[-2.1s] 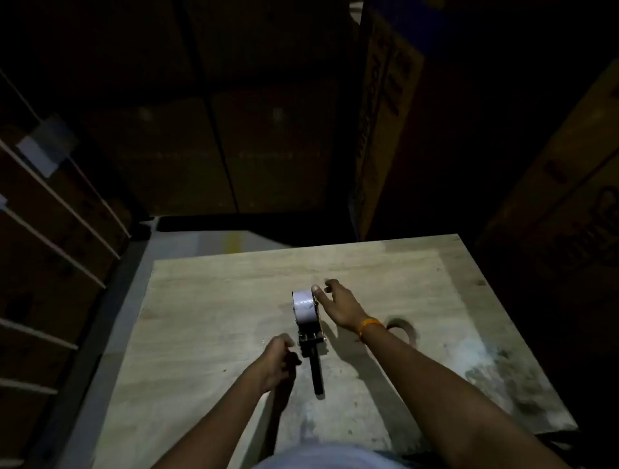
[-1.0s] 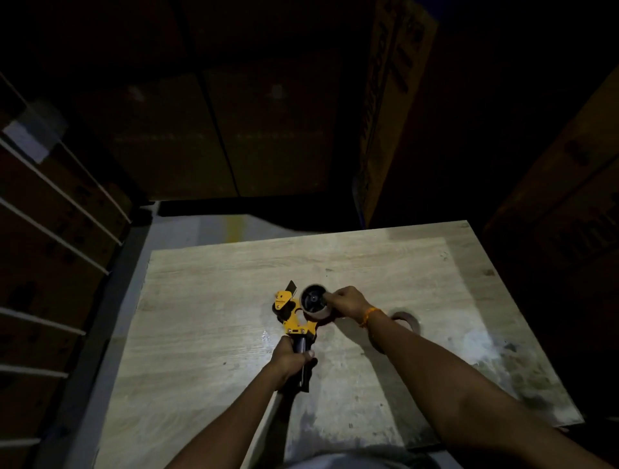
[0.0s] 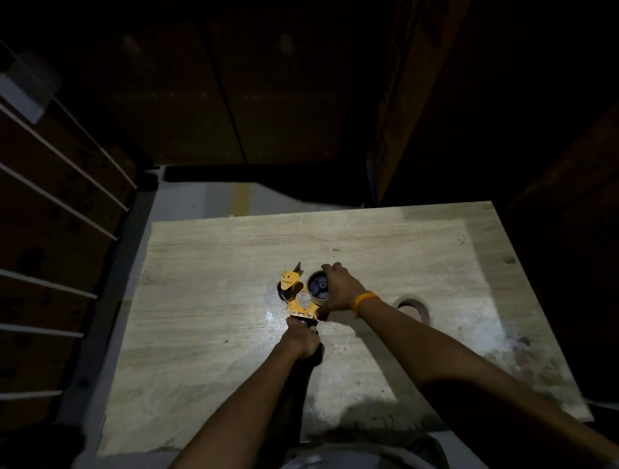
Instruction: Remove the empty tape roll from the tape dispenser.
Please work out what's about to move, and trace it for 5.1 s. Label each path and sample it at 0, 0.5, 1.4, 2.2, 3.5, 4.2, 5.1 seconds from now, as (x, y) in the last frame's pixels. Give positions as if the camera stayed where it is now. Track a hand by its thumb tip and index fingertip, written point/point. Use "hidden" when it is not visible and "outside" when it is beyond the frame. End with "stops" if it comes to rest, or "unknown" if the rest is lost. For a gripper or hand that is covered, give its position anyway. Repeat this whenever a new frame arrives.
empty white cardboard tape core: (321, 287) (321, 286) (305, 273) (306, 269) (291, 268) (285, 269) (377, 269)
left hand: (315, 333)/(299, 325) (317, 334)/(296, 325) (305, 324)/(305, 332) (311, 321)/(307, 329) (307, 319)/(305, 327) (303, 319)/(301, 327) (320, 325)/(312, 337)
right hand: (319, 316)/(327, 271) (320, 312)/(323, 272) (306, 296)/(306, 262) (304, 292)/(310, 269) (288, 289)/(295, 268) (277, 288)/(281, 259) (364, 280)/(386, 263)

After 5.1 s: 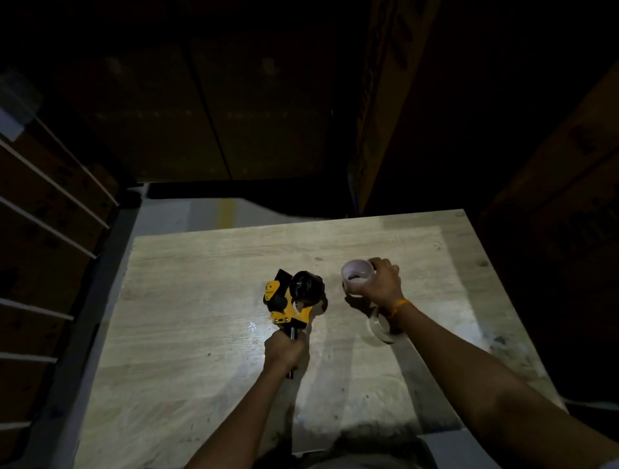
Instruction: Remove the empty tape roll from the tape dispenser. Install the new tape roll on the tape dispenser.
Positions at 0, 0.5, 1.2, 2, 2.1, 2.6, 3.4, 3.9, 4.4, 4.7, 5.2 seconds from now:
yellow and black tape dispenser: (293, 313) (301, 324) (301, 324) (298, 326) (298, 327) (298, 327) (295, 331) (294, 328) (304, 328) stops
empty white cardboard tape core: (358, 276) (368, 288) stops
full clear tape roll: (386, 325) (386, 325) (384, 321) (316, 302) (316, 303) (315, 306) (317, 304) (313, 307) (317, 304) stops
left hand: (303, 332)/(296, 345) (308, 353)/(300, 360) (310, 368)/(296, 374) (299, 368)/(290, 380) (301, 370)/(290, 379) (300, 372)/(286, 378) (300, 380)/(292, 376) (279, 326)/(271, 337) (297, 314)/(292, 309) (291, 306)/(292, 307) (293, 312)/(294, 317)
right hand: (345, 285)/(366, 269) (373, 312)/(398, 285) (372, 341)/(391, 307) (303, 321)/(325, 289) (304, 326)/(325, 292) (328, 317)/(310, 288) (291, 338)/(281, 327) (283, 358)/(306, 356) (288, 367)/(309, 359) (289, 367)/(309, 358) (291, 367)/(304, 357)

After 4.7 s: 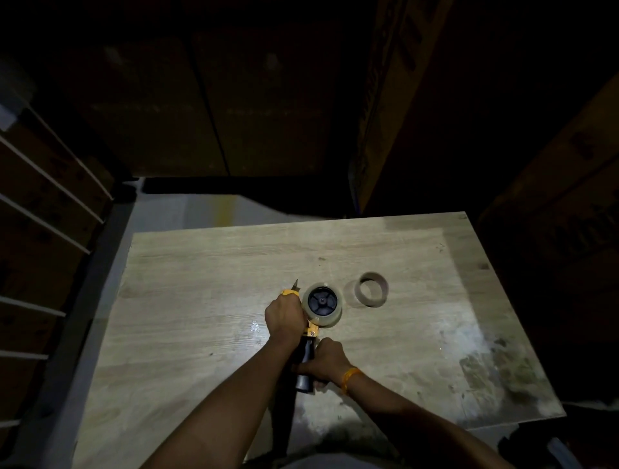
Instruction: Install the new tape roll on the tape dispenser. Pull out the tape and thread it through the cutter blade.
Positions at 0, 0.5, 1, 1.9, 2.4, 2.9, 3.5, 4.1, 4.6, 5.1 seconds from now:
yellow and black tape dispenser: (309, 328) (310, 328) (305, 329) (308, 333) (314, 336) (309, 339) (311, 329) (318, 324) (317, 311) (318, 325)
full clear tape roll: (322, 304) (322, 303) (317, 300) (319, 304) (315, 315) (307, 322) (306, 316) (314, 311) (314, 301) (307, 312)
left hand: (295, 307)/(296, 307) (297, 313)/(298, 317) (291, 320)/(285, 318) (273, 334)/(267, 337) (277, 318)/(272, 318) (268, 299)/(264, 302) (277, 258)/(272, 262) (289, 252)/(293, 249) (292, 247)/(295, 248) (297, 261)/(300, 259)
right hand: (293, 368)/(314, 360) (296, 368)/(308, 358) (302, 357)/(313, 357) (309, 360)/(326, 367) (314, 362)/(329, 378) (315, 370)/(322, 382) (316, 374)/(326, 373) (323, 367)/(332, 371) (321, 356)/(331, 359) (314, 345)/(315, 360)

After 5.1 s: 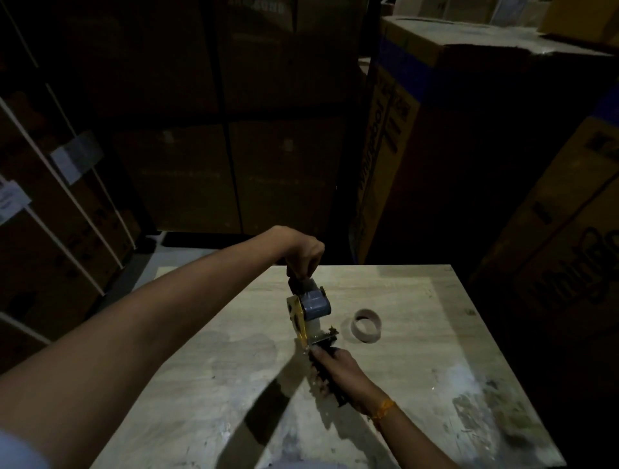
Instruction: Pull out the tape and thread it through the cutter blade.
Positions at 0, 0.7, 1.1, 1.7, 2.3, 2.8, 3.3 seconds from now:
yellow and black tape dispenser: (315, 334) (324, 325) (326, 322) (319, 326) (317, 329) (323, 328) (328, 328)
full clear tape roll: (307, 321) (321, 314) (323, 311) (314, 317) (315, 320) (320, 320) (340, 315)
left hand: (301, 277)/(303, 277) (307, 261)/(308, 261) (316, 267)/(317, 267) (301, 269)/(304, 270) (296, 282)/(301, 280) (299, 273)/(302, 277) (270, 306)/(269, 297)
right hand: (312, 350)/(312, 367) (321, 328)/(323, 353) (323, 333)/(327, 354) (317, 334)/(324, 365) (315, 332)/(324, 372) (323, 328)/(328, 370) (322, 350)/(325, 347)

